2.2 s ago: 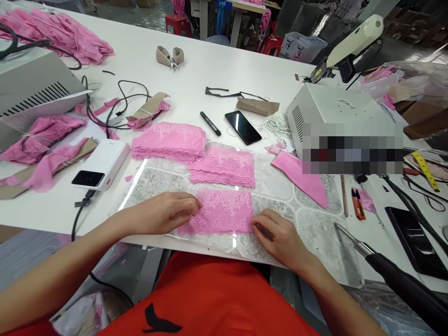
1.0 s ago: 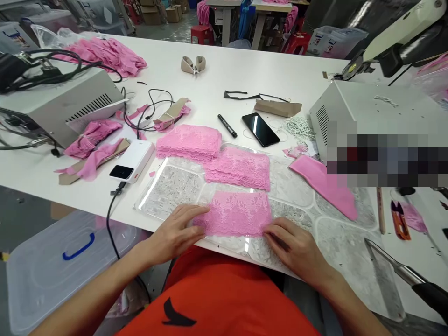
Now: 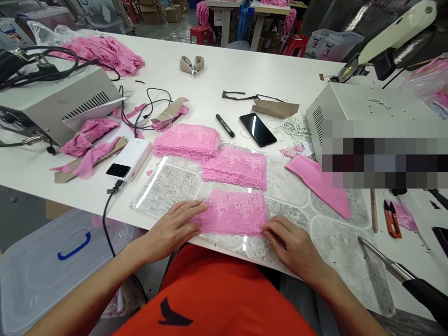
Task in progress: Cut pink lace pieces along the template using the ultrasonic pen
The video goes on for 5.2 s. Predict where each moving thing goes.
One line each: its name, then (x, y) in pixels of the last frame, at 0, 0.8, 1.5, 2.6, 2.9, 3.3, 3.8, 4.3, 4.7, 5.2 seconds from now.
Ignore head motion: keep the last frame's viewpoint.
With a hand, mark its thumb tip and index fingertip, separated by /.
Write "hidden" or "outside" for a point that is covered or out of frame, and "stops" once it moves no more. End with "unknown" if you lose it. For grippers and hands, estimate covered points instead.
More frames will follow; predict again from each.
pink lace piece: (232, 213) (232, 217) (189, 112) (186, 136) stops
pink lace piece: hidden hidden hidden (232, 164) (230, 165) (225, 164) (228, 189) (219, 213) (217, 209) (236, 211)
left hand: (197, 228)/(198, 232) (194, 230)/(197, 231) (155, 110)/(158, 117) (208, 165)/(207, 171) (207, 163)/(205, 170) (209, 160)/(203, 168) (197, 198)/(194, 206) (183, 220)/(185, 221) (184, 215)/(183, 222) (183, 211)/(182, 216)
right hand: (267, 230)/(263, 232) (267, 238)/(263, 238) (216, 112)/(218, 118) (248, 173)/(247, 173) (248, 172)/(246, 174) (232, 175)/(234, 168) (245, 205)/(238, 208) (225, 235)/(220, 238) (214, 229)/(211, 234) (187, 215)/(192, 217)

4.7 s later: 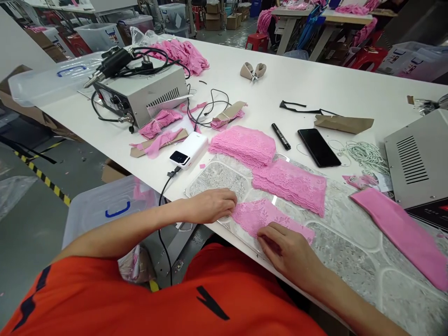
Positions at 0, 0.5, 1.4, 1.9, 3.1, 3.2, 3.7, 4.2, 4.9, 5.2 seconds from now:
pink lace piece: (265, 217) (289, 228) (387, 288) outside outside stops
plain pink mesh piece: hidden hidden hidden hidden (410, 217) (415, 219) (411, 257) (402, 281) (406, 302) (360, 260)
left hand: (234, 213)/(230, 219) (235, 209)/(232, 214) (280, 239)/(284, 238) (327, 255)/(330, 257) (395, 200)/(393, 189) (405, 202)/(398, 194) (391, 239)/(381, 240) (362, 259)/(353, 259) (348, 281)/(337, 277) outside/(427, 333)
right hand: (262, 236)/(256, 240) (235, 214)/(239, 217) (434, 335)/(425, 335) outside (421, 240)/(418, 241) (410, 238)/(419, 238) (426, 275)/(420, 272) (430, 301)/(408, 287) outside/(437, 329) outside/(439, 326)

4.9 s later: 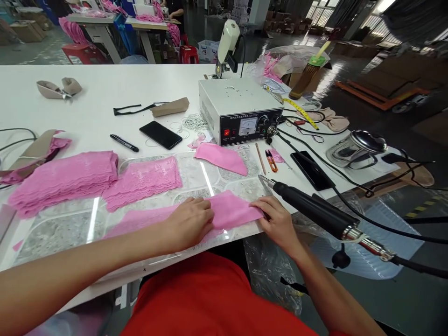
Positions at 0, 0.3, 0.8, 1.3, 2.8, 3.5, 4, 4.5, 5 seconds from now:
plain pink mesh piece: (230, 209) (206, 206) (204, 208) (203, 208) (224, 222) (212, 219) (223, 217) stops
plain pink mesh piece: hidden hidden hidden hidden (229, 216) (144, 229) (135, 240) (135, 240) (132, 243)
left hand: (211, 224)/(206, 228) (254, 227)/(249, 212) (248, 210)/(248, 216) (249, 210)/(245, 223) (243, 205)/(244, 210) (133, 207)/(131, 214) (86, 254)/(92, 257) (83, 257)/(93, 256) (84, 261)/(92, 262)
right hand: (260, 211)/(250, 206) (260, 209)/(250, 204) (262, 207)/(259, 208) (257, 209)/(255, 215) (259, 207)/(260, 215) (224, 225)/(224, 223) (179, 244)/(175, 249) (170, 247)/(170, 253) (173, 247)/(170, 254)

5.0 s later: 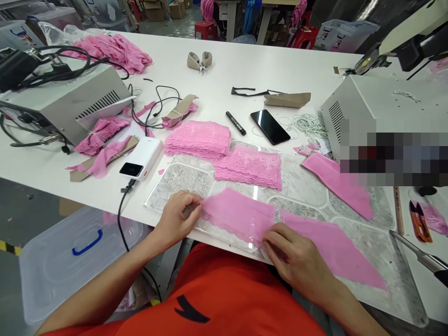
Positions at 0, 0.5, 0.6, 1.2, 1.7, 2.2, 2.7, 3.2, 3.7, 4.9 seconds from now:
plain pink mesh piece: (332, 246) (309, 234) (310, 237) (324, 238) (325, 237) (321, 234) stops
plain pink mesh piece: (237, 214) (249, 213) (243, 203) stops
left hand: (200, 205)/(201, 207) (223, 211)/(238, 211) (254, 223)/(267, 225) (287, 236)/(297, 225) (288, 250)/(307, 249) (345, 268)/(369, 264) (346, 274)/(371, 272) (341, 274)/(368, 269) (348, 278)/(362, 267) (346, 273)/(360, 267)
right hand: (268, 240)/(262, 245) (324, 236)/(318, 233) (344, 245)/(337, 239) (378, 254)/(370, 244) (400, 283)/(383, 273) (407, 295)/(391, 277) (406, 295)/(395, 280) (393, 279)/(392, 274) (394, 275)/(385, 278) outside

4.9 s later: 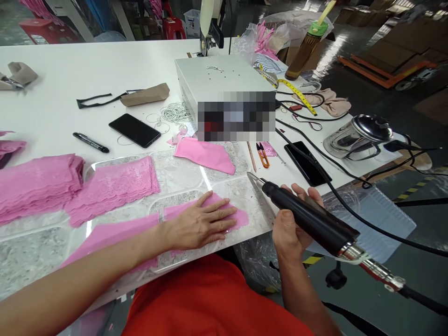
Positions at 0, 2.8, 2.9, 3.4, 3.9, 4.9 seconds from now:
black ultrasonic pen: (308, 217) hidden (249, 249) (214, 267) (206, 278) (181, 285)
left hand: (224, 239)/(236, 223) (156, 254)/(180, 246) (155, 254)/(180, 245) (157, 254)/(180, 247) (158, 254)/(180, 249) (138, 296)/(155, 264)

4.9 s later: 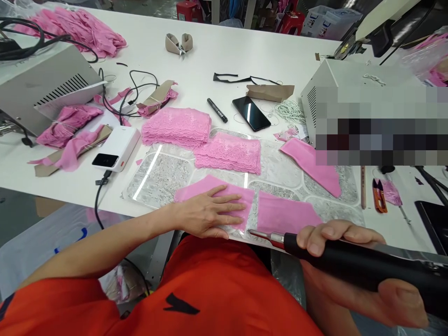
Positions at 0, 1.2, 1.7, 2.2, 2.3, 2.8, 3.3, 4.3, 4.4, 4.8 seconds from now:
black ultrasonic pen: (374, 267) (341, 258) (287, 233) (237, 211) (227, 207) (193, 196) (184, 192) (191, 191) (191, 190) (186, 192)
left hand: (228, 238)/(243, 223) (204, 211)/(218, 202) (162, 196)/(184, 197) (162, 198)/(180, 202) (162, 198)/(181, 202) (163, 197)/(181, 201) (164, 199)/(181, 204) (159, 198)/(180, 202) stops
right hand: (401, 284)/(354, 240) (385, 281)/(343, 242) unknown

